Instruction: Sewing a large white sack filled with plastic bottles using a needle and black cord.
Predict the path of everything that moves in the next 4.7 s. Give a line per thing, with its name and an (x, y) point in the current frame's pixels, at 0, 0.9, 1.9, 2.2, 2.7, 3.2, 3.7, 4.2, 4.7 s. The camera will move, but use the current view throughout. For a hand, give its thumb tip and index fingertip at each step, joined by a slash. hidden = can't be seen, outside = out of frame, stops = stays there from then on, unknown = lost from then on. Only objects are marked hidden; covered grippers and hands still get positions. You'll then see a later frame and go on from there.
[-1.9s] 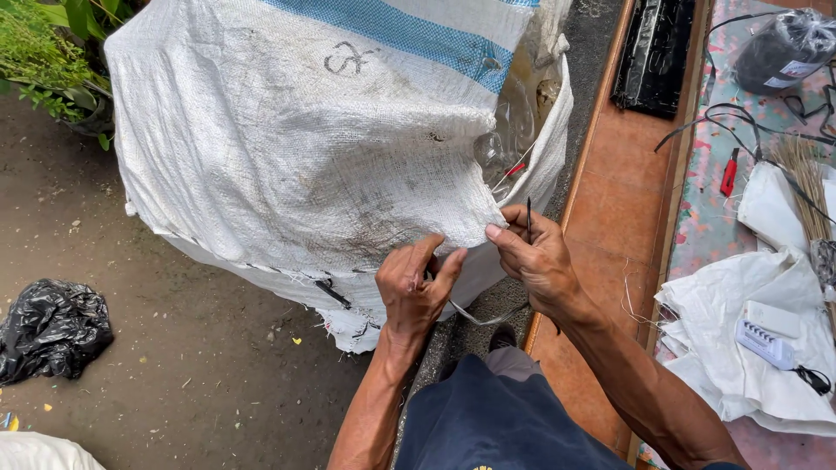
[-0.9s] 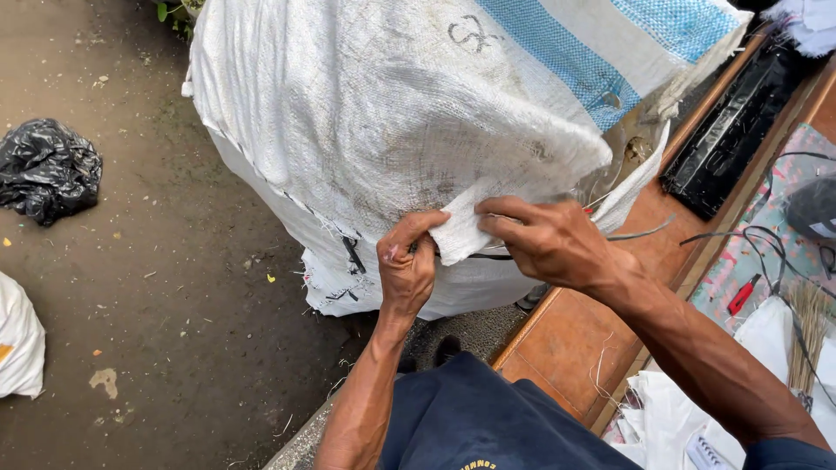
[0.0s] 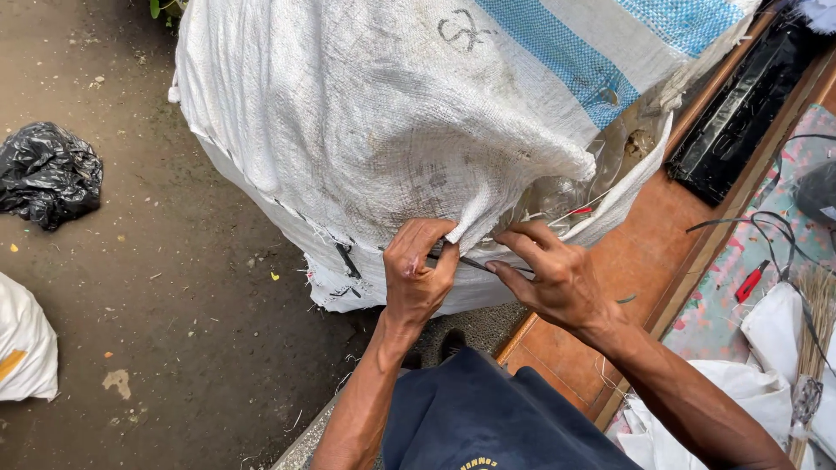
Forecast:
large white sack with blue stripes: (411, 131) (435, 133) (442, 133) (441, 132) (440, 133) (447, 132) (449, 132) (458, 122) (458, 112)
large dark sewing needle: (441, 245) hidden (536, 270) (540, 270) (539, 269) (539, 268) (539, 266) (541, 262) (524, 267)
black cord: (475, 264) (510, 279) (498, 267) (507, 283) (509, 278) (503, 266) (506, 274) (514, 281) (503, 287)
left hand: (457, 235)/(462, 233) (504, 251)/(513, 248) (491, 240)/(495, 248) (499, 244)/(504, 250) (500, 247)/(508, 246) (488, 253)/(498, 254) (489, 258)/(493, 248) (501, 254)/(507, 250) (502, 249)/(508, 245)
right hand: (496, 261)/(495, 243) (525, 262)/(520, 248) (529, 270)/(508, 265) (528, 254)/(521, 260) (522, 259)/(518, 254) (519, 263)/(518, 258) (520, 259)/(523, 260) (523, 254)/(528, 256) (531, 279)/(518, 263)

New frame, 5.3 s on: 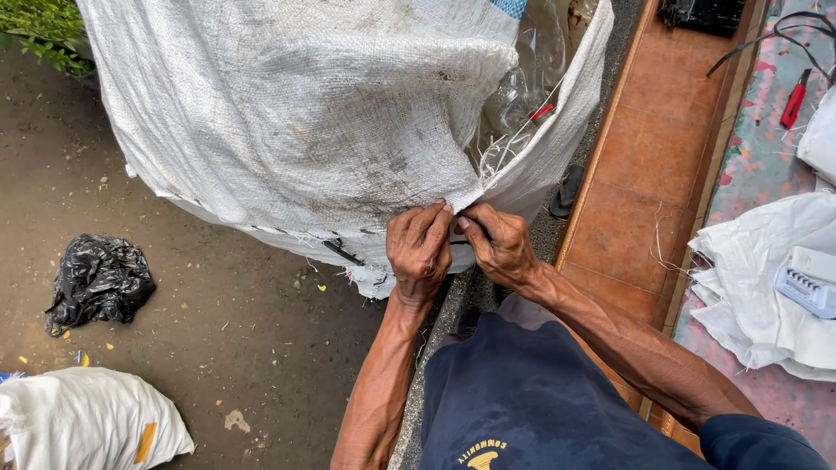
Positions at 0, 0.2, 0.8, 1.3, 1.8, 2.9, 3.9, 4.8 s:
large white sack with blue stripes: (340, 111) (345, 112) (338, 110) (326, 119) (328, 140) (332, 112) (361, 96) (361, 94)
large dark sewing needle: (461, 218) (458, 221) (464, 217) (414, 195) (434, 204) (574, 222) (520, 184) (508, 168)
black cord: (460, 243) (456, 238) (459, 242) (447, 257) (445, 229) (495, 228) (488, 214) (500, 217)
left hand: (449, 214)/(455, 209) (449, 215)/(456, 212) (446, 215)/(452, 212) (439, 218)/(446, 219) (436, 215)/(443, 213) (461, 219)/(463, 204) (466, 211)/(484, 198) (465, 197)/(466, 197)
right hand: (461, 218)/(459, 226) (457, 215)/(456, 222) (461, 212)/(464, 216) (429, 198)/(413, 189) (437, 181)/(436, 182) (539, 238)/(531, 232) (483, 200)/(479, 207) (488, 184)/(484, 188)

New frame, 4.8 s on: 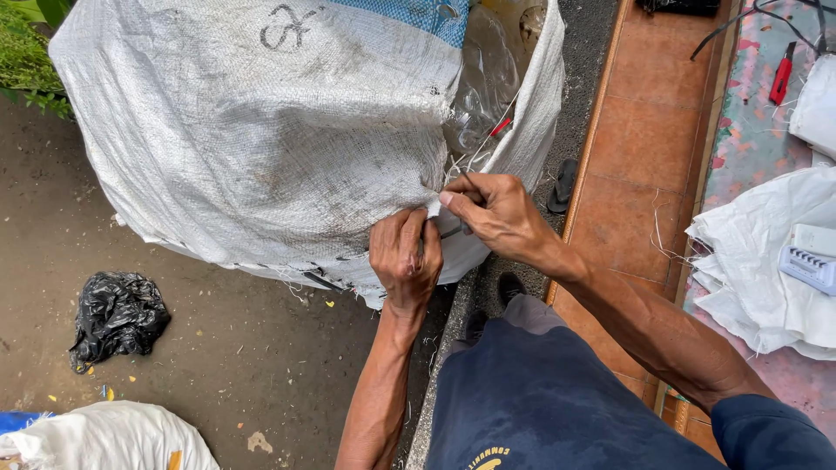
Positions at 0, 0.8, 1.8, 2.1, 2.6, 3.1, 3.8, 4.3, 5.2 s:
large white sack with blue stripes: (311, 128) (301, 129) (296, 135) (299, 136) (304, 132) (303, 148) (309, 148) (297, 161) (292, 157)
large dark sewing needle: (465, 180) (455, 210) (446, 211) (454, 212) (476, 219) (451, 230) (445, 228) (408, 216) (541, 203)
black cord: (464, 228) (451, 228) (446, 228) (451, 226) (464, 246) (451, 253) (446, 239) (457, 233) (478, 221)
left hand: (428, 213)/(429, 214) (425, 210)/(428, 209) (430, 222)/(432, 211) (443, 216)/(439, 208) (438, 219)/(444, 217) (431, 227)/(436, 224) (433, 229)/(437, 229) (429, 233)/(436, 236) (430, 231)/(437, 227)
right hand: (448, 199)/(446, 202) (451, 215)/(447, 207) (447, 209)/(446, 212) (448, 210)/(444, 207) (480, 226)/(464, 217) (459, 232)/(447, 230) (450, 224)/(446, 220) (423, 217)/(430, 222) (512, 199)/(504, 200)

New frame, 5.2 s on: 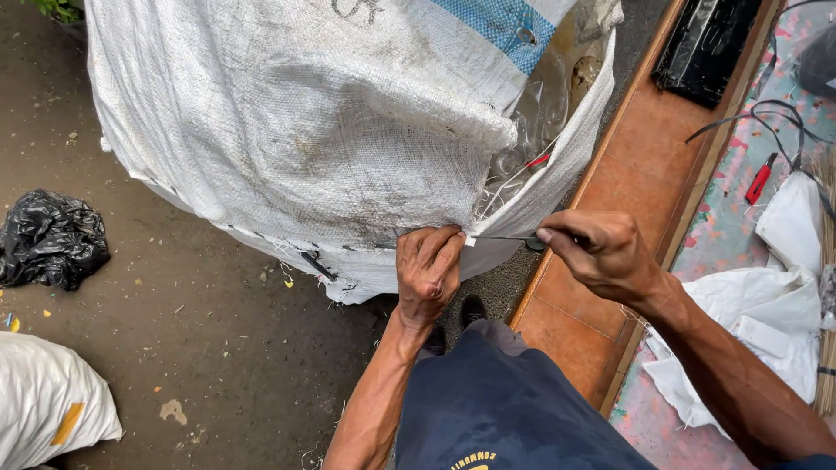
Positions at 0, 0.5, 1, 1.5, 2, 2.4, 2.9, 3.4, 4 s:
large white sack with blue stripes: (346, 124) (354, 116) (360, 111) (358, 110) (353, 112) (344, 117) stops
large dark sewing needle: (575, 239) (489, 237) (486, 237) (475, 231) (474, 231) (447, 215) (521, 166) (657, 76) (595, 183)
black cord: (507, 239) (501, 221) (489, 220) (483, 218) (502, 224) (492, 218) (509, 193) (534, 156) (493, 226)
left hand: (460, 236)/(468, 234) (462, 228)/(467, 227) (464, 225)/(465, 225) (463, 226)/(466, 224) (462, 229)/(466, 229) (464, 231)/(466, 231) (460, 232)/(467, 234) (461, 235)/(468, 234) (477, 229)/(475, 226)
right hand: (547, 228)/(539, 226) (506, 242)/(498, 238) (490, 235)/(483, 237) (479, 229)/(472, 232) (479, 233)/(476, 235) (472, 231)/(470, 231) (463, 203)/(459, 197) (624, 90)/(610, 102) (588, 183)/(564, 187)

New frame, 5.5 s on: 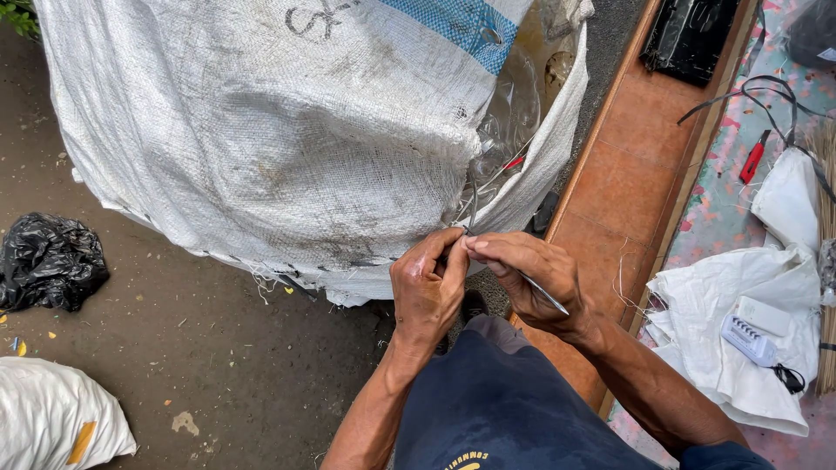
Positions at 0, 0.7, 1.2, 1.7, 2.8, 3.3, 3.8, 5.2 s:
large white sack with blue stripes: (311, 128) (316, 125) (322, 128) (322, 128) (328, 126) (325, 123) (326, 137) (313, 141)
large dark sewing needle: (545, 294) (594, 209) (483, 258) (508, 245) hidden hidden hidden (494, 264)
black cord: (472, 211) (484, 223) (480, 231) (481, 244) (470, 245) (445, 240) (456, 248) (461, 251)
left hand: (466, 235)/(468, 230) (447, 251)/(449, 228) (457, 243)/(466, 239) (456, 243)/(459, 242) (452, 240)/(455, 237) (435, 252)/(423, 229) (432, 246)/(417, 215) (450, 247)/(450, 244)
right hand: (487, 258)/(476, 247) (540, 212)/(542, 180) (501, 264)/(487, 247) (498, 262)/(486, 256) (495, 266)/(476, 253) (456, 254)/(449, 230) (463, 258)/(458, 229) (481, 263)/(484, 269)

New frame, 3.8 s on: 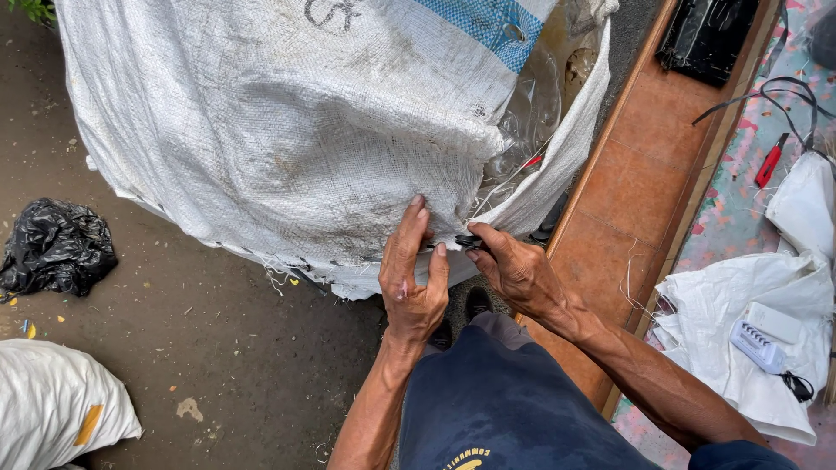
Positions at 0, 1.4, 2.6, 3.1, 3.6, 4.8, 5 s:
large white sack with blue stripes: (333, 128) (320, 132) (346, 56) (407, 48) (412, 69) (417, 24) (400, 29)
large dark sewing needle: hidden (504, 257) (769, 231) (681, 43) outside outside outside
black cord: (465, 242) (470, 245) (560, 265) (535, 227) stops
left hand: (440, 239)/(426, 208) (459, 240)/(459, 237) (458, 221)/(441, 201) (351, 248)/(327, 267) (331, 269)/(346, 278) (350, 234)/(361, 250) (343, 253)/(321, 245)
right hand: (471, 252)/(467, 222) (491, 257)/(493, 263) (725, 226)/(696, 219) (628, 75)/(648, 28) outside outside outside

